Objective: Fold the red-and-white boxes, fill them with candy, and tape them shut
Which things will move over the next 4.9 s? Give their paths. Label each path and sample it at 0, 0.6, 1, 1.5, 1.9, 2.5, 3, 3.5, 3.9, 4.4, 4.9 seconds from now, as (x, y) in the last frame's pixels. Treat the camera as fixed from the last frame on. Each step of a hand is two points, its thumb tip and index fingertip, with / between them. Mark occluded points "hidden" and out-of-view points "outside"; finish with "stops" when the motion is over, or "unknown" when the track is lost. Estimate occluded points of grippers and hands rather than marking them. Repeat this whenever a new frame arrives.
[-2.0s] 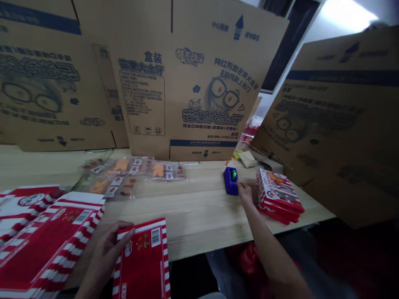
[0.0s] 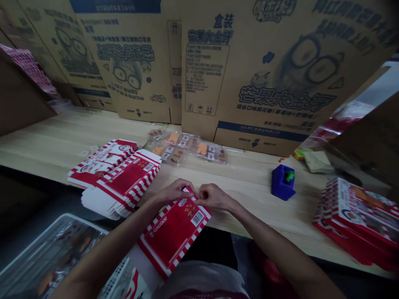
red-and-white striped candy box: (173, 233) (180, 223) (184, 188) (183, 188) (183, 190) (184, 196) (184, 193) (193, 228) (190, 239) (186, 241) (187, 240)
clear packet of orange and brown candy: (211, 152) (211, 152) (209, 150) (218, 168) (232, 194) (223, 189) hidden hidden hidden hidden hidden
left hand: (194, 197)/(193, 196) (185, 182)/(186, 179) (171, 202)/(164, 184) (186, 207)/(185, 176) (190, 205)/(190, 176) (192, 215)/(191, 184) (196, 207)/(184, 178) (185, 206)/(183, 189) (184, 209)/(181, 208) (180, 206)/(179, 208) (178, 203)/(176, 204)
right hand: (194, 203)/(204, 202) (199, 189)/(195, 190) (207, 146)/(206, 142) (214, 152)/(215, 154) (224, 172)/(217, 169) (237, 175)/(236, 172) (213, 193)/(220, 190) (210, 203)/(213, 193) (204, 208)/(204, 209) (199, 206)/(200, 209) (197, 202)/(200, 203)

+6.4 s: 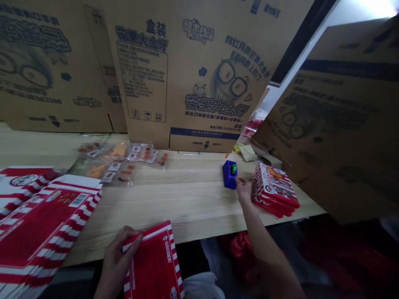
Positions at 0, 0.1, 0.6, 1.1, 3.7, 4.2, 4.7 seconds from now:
red-and-white striped candy box: (153, 266) (152, 265) (150, 262) (159, 276) (280, 182) stops
red-and-white striped candy box: (41, 226) (41, 226) (41, 226) (41, 226) hidden (148, 218) (152, 232)

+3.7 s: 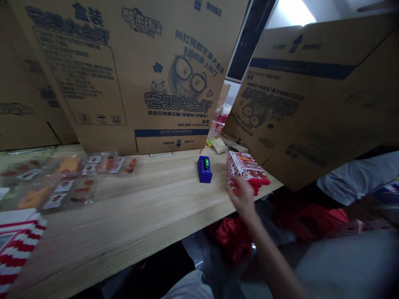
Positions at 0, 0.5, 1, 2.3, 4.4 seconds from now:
red-and-white striped candy box: hidden (114, 235) (122, 253) (121, 282) (134, 259)
right hand: (224, 185)/(225, 178) (122, 265)/(120, 234) (134, 236)/(134, 227) (137, 224)/(136, 221) (140, 237)/(139, 234)

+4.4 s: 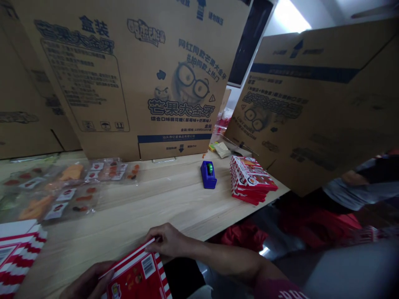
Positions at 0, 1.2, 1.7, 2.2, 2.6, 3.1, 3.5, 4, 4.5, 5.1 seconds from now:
red-and-white striped candy box: (137, 278) hidden hidden hidden (135, 282) (139, 293) outside (96, 259) (98, 259) (93, 279)
clear packet of orange and brown candy: (115, 172) (115, 172) (115, 172) (115, 172) (115, 172) (115, 172) (115, 172) (115, 173) (165, 193) (169, 201)
right hand: (144, 252)/(142, 249) (211, 176)/(210, 178) (214, 183)/(212, 185) (175, 210)/(178, 213) (137, 272)/(152, 258) (146, 295)/(149, 272) (131, 232)/(131, 236) (131, 190)/(129, 180) (173, 194)/(172, 193) (157, 181)/(157, 185)

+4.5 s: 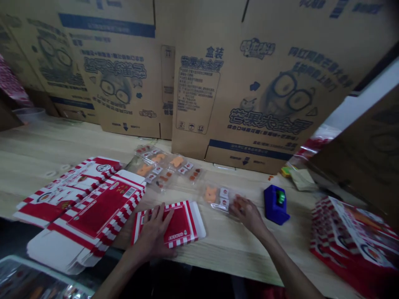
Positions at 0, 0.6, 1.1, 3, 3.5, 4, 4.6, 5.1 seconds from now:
red-and-white striped candy box: (168, 225) (165, 237) (169, 235) (176, 243) (173, 239) (174, 249) (171, 243) (171, 243)
clear packet of orange and brown candy: (223, 200) (225, 210) (226, 232) hidden hidden (214, 234) (224, 229) (222, 228)
left hand: (170, 255)/(172, 211) (169, 261)/(170, 219) (176, 253)/(176, 217) (175, 266)/(175, 228) (178, 262)/(178, 228) (179, 271)/(177, 226) (178, 272)/(179, 224) (178, 267)/(180, 225)
right hand: (232, 206)/(230, 204) (220, 186)/(218, 189) (213, 206)/(208, 205) unknown

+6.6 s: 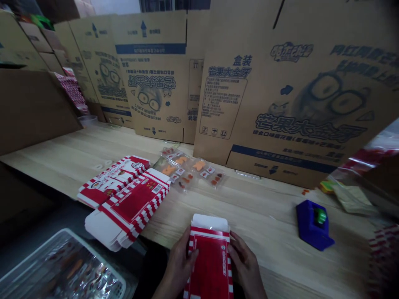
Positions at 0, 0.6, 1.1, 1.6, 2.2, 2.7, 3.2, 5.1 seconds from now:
red-and-white striped candy box: (209, 260) (213, 270) (216, 278) (215, 280) (214, 288) (215, 287) (215, 287) (221, 287)
left hand: (198, 247)/(197, 225) (202, 258)/(202, 246) (204, 254)/(201, 249) (198, 243)/(193, 234) (203, 249)/(201, 253) (205, 246)/(199, 251) (205, 244)/(201, 252) (214, 254)/(208, 256)
right hand: (229, 245)/(229, 232) (229, 256)/(226, 251) (232, 254)/(231, 257) (228, 252)/(227, 250) (224, 255)/(223, 254) (225, 250)/(229, 254) (226, 248)/(229, 254) unknown

